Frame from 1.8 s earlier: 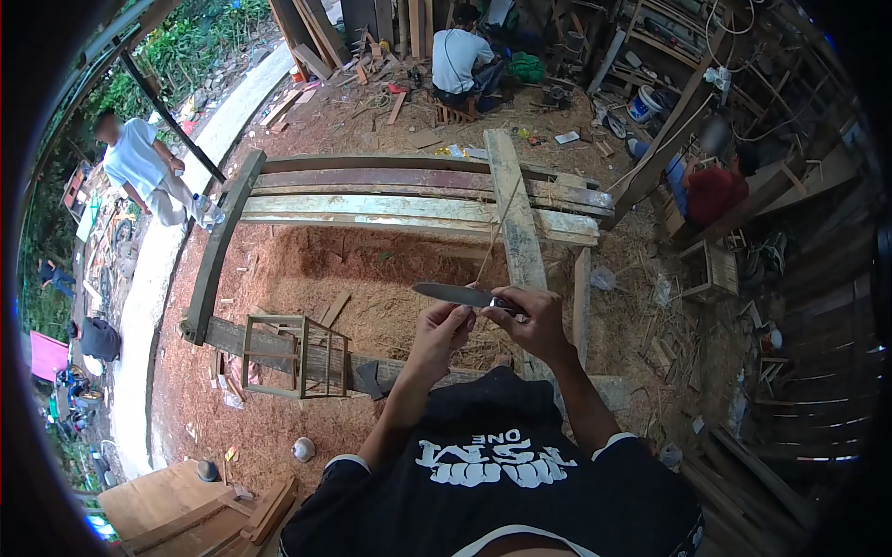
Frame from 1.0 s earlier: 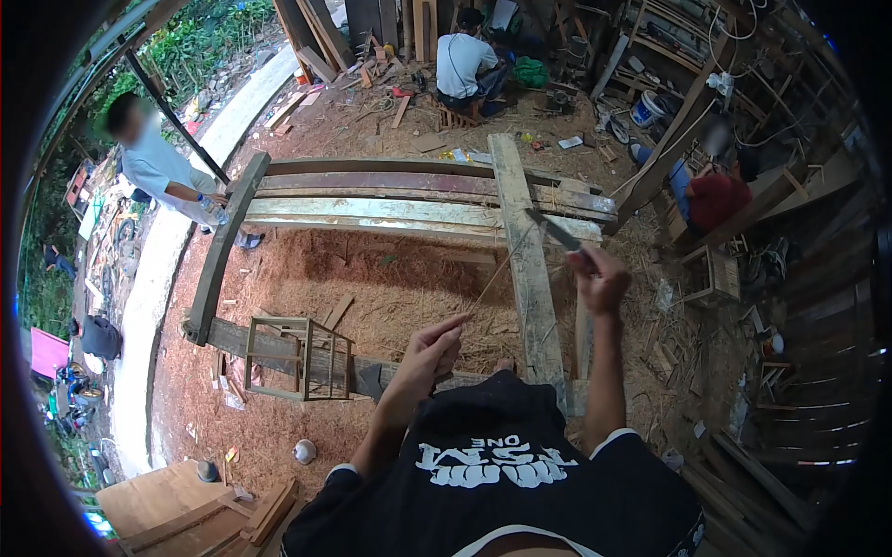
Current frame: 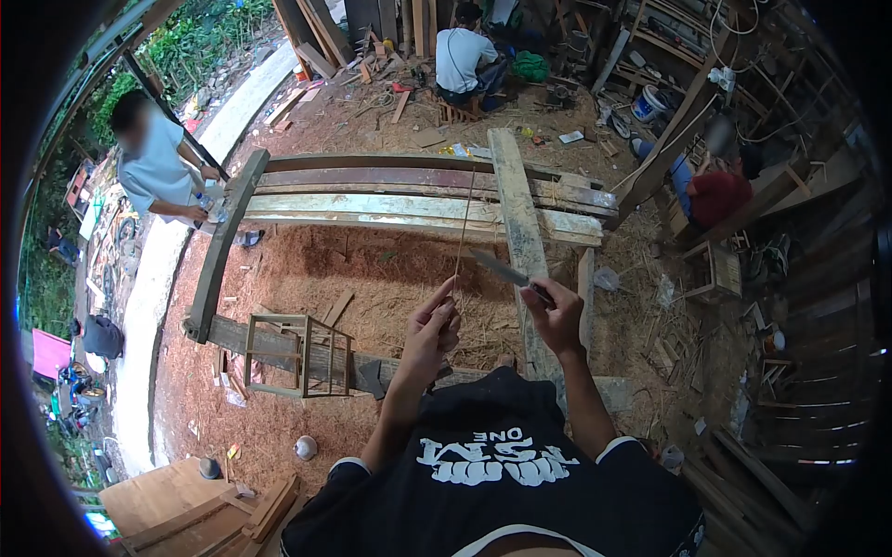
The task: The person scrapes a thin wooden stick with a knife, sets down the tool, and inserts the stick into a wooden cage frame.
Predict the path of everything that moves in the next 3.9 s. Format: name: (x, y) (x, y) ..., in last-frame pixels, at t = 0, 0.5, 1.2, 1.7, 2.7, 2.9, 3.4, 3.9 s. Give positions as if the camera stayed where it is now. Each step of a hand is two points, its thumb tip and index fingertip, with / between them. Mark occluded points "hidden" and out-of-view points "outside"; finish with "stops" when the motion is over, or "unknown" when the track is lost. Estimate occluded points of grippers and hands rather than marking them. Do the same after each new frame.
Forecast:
steel knife with dark handle: (511, 277) (466, 310) (496, 280) (533, 257) (467, 325) (493, 298) (474, 312) (478, 304)
thin wooden stick: (461, 242) (484, 255) (485, 264) (484, 285) (490, 264) (478, 270) (491, 273) (483, 267)
left hand: (450, 305)/(452, 280) (455, 315)/(460, 293) (455, 322)/(470, 310) (455, 334)/(466, 314) (457, 328)/(466, 305) (451, 332)/(464, 308) (462, 330)/(471, 306) (457, 317)/(465, 313)
right hand: (521, 291)/(531, 286) (478, 322)/(492, 303) (506, 295)/(521, 280) (535, 270)/(545, 267) (480, 332)/(490, 314) (500, 307)/(511, 295) (488, 319)/(499, 303) (488, 316)/(500, 303)

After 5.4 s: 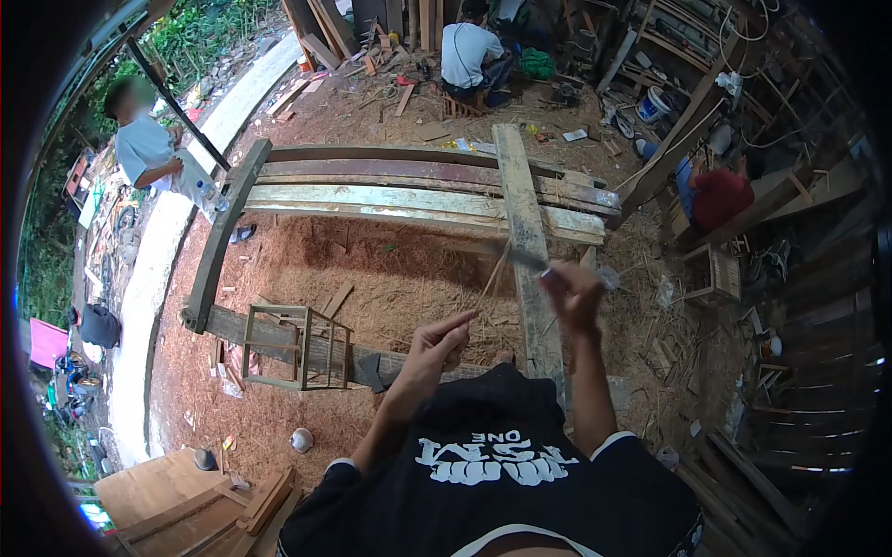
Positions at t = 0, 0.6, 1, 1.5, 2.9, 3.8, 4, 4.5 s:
steel knife with dark handle: (528, 260) (482, 307) (470, 315) (527, 269) (463, 315) (462, 324) (466, 324) (531, 268)
thin wooden stick: (486, 287) (480, 260) (492, 270) (455, 269) (486, 274) (492, 284) (494, 284) (449, 284)
left hand: (461, 327)/(472, 310) (458, 310)/(465, 294) (461, 318)/(471, 302) (441, 313)/(450, 297) (461, 316)/(470, 302) (464, 327)/(467, 309) (469, 326)/(472, 307) (435, 325)/(443, 315)
right hand: (535, 278)/(547, 272) (491, 319)/(502, 307) (483, 325)/(496, 307) (537, 283)/(546, 277) (477, 329)/(485, 313) (475, 335)/(487, 319) (478, 335)/(492, 318) (542, 284)/(555, 279)

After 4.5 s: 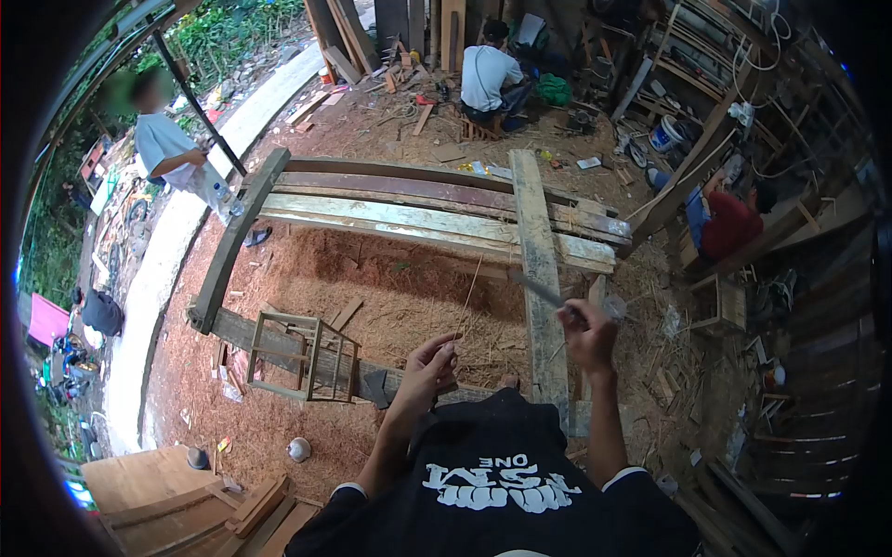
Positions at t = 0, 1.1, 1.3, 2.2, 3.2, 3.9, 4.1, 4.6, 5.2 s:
steel knife with dark handle: (546, 295) (456, 353) (495, 307) (426, 375) (385, 413) (333, 488) (338, 491) (409, 419) (346, 486)
thin wooden stick: (466, 306) (457, 342) (455, 332) (427, 366) (352, 443) (337, 467) (342, 466) (341, 469) (351, 468)
left hand: (449, 346)/(457, 336) (445, 369)/(454, 357) (441, 373)/(448, 354) (429, 388)/(435, 384) (344, 463)/(352, 443) (327, 489)/(339, 471) (334, 492)/(344, 475) (333, 492)/(342, 476) (340, 487)/(351, 470)
right hand: (557, 311)/(568, 307) (469, 362)/(477, 346) (492, 329)/(504, 319) (437, 386)/(441, 361) (389, 430)/(407, 418) (345, 498)/(350, 482) (348, 503)/(355, 485) (412, 436)/(432, 429) (356, 499)/(366, 482)

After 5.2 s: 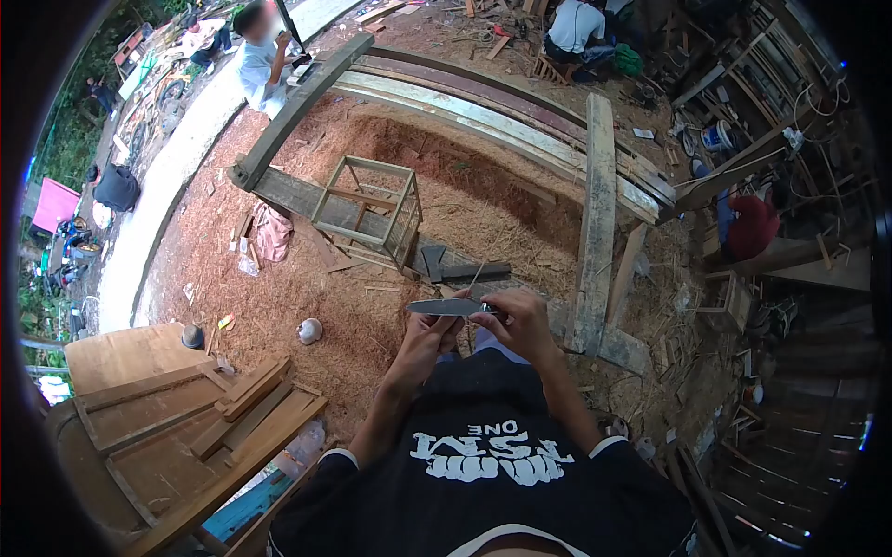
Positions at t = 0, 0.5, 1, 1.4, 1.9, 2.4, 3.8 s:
steel knife with dark handle: (461, 306) (540, 255) (462, 308) (468, 301) (544, 247) (461, 306) (462, 285)
left hand: (454, 308)/(466, 292) (452, 313)/(462, 298) (459, 308)/(470, 295) (456, 312)/(465, 294) (447, 311)/(457, 294) (451, 313)/(462, 296) (470, 297)/(479, 295)
right hand: (472, 321)/(485, 304) (546, 267)/(557, 268) (471, 322)/(483, 308) (476, 313)/(492, 298) (552, 260)/(564, 263) (475, 315)/(490, 301) (482, 302)/(484, 285)

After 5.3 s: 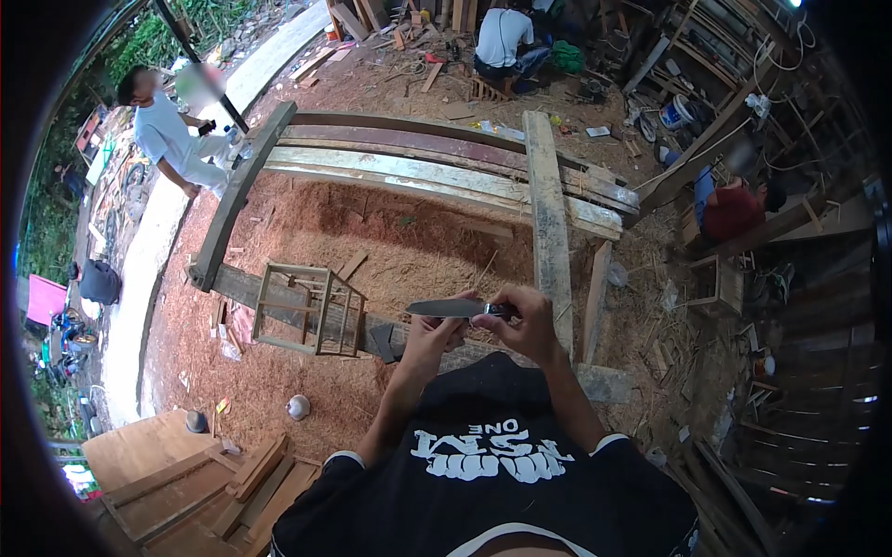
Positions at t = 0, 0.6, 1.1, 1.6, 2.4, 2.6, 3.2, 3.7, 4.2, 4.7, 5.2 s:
steel knife with dark handle: (464, 308) (572, 238) (504, 282) (568, 230) (475, 292) (476, 293) (517, 245) (514, 260) (485, 279) (488, 286) (542, 246)
thin wooden stick: (477, 283) (491, 276) (510, 261) (482, 278) (488, 267) (490, 269) (479, 266) (467, 250) (492, 256) (500, 264) (477, 262)
left hand: (461, 309)/(469, 292) (477, 301)/(484, 288) (495, 284)/(502, 270) (468, 302)/(476, 285) (467, 296)/(476, 278) (469, 296)/(475, 279) (460, 289)/(470, 274) (456, 274)/(464, 260) (479, 279)/(484, 263) (484, 292)/(490, 272) (463, 280)/(470, 265)
right hand: (473, 323)/(497, 310) (577, 250)/(594, 259) (513, 294)/(531, 288) (571, 245)/(585, 257) (484, 305)/(501, 293) (484, 306)/(506, 291) (521, 251)/(533, 256) (520, 272)/(540, 275) (494, 294)/(515, 285) (498, 298)/(523, 284) (551, 260)/(568, 264)

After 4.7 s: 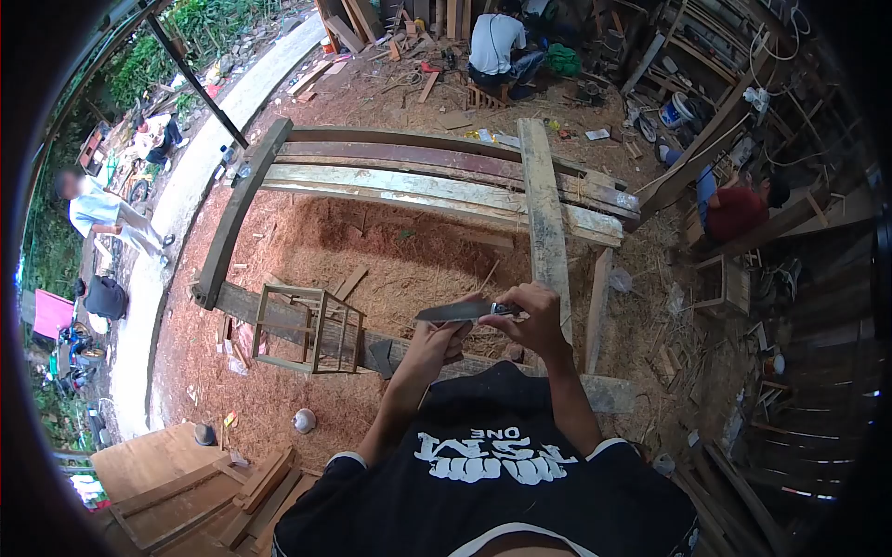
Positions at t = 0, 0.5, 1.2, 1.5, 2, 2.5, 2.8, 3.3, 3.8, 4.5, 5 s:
steel knife with dark handle: (470, 311) (527, 266) (466, 309) (533, 244) (471, 301) (525, 250) (503, 271) (481, 287) (484, 286) (510, 278) (517, 266)
thin wooden stick: (482, 287) (458, 285) (471, 292) (468, 306) (462, 291) (478, 317) (468, 298) (470, 302) (469, 303) (471, 286) (450, 250)
left hand: (465, 316)/(472, 296) (444, 306)/(453, 288) (457, 314)/(465, 297) (450, 327)/(465, 311) (451, 306)/(460, 288) (459, 335)/(472, 321) (450, 319)/(461, 304) (452, 326)/(464, 307) (451, 325)/(463, 307) (436, 294)/(432, 282) (480, 282)/(483, 273)
right hand: (480, 322)/(506, 307) (535, 281)/(555, 284) (473, 323)/(497, 308) (540, 259)/(559, 270) (480, 313)/(503, 308) (530, 266)/(550, 276) (513, 284)/(526, 290) (495, 300)/(487, 278) (496, 303)/(485, 280) (498, 294)/(501, 298) (497, 285)/(494, 300)

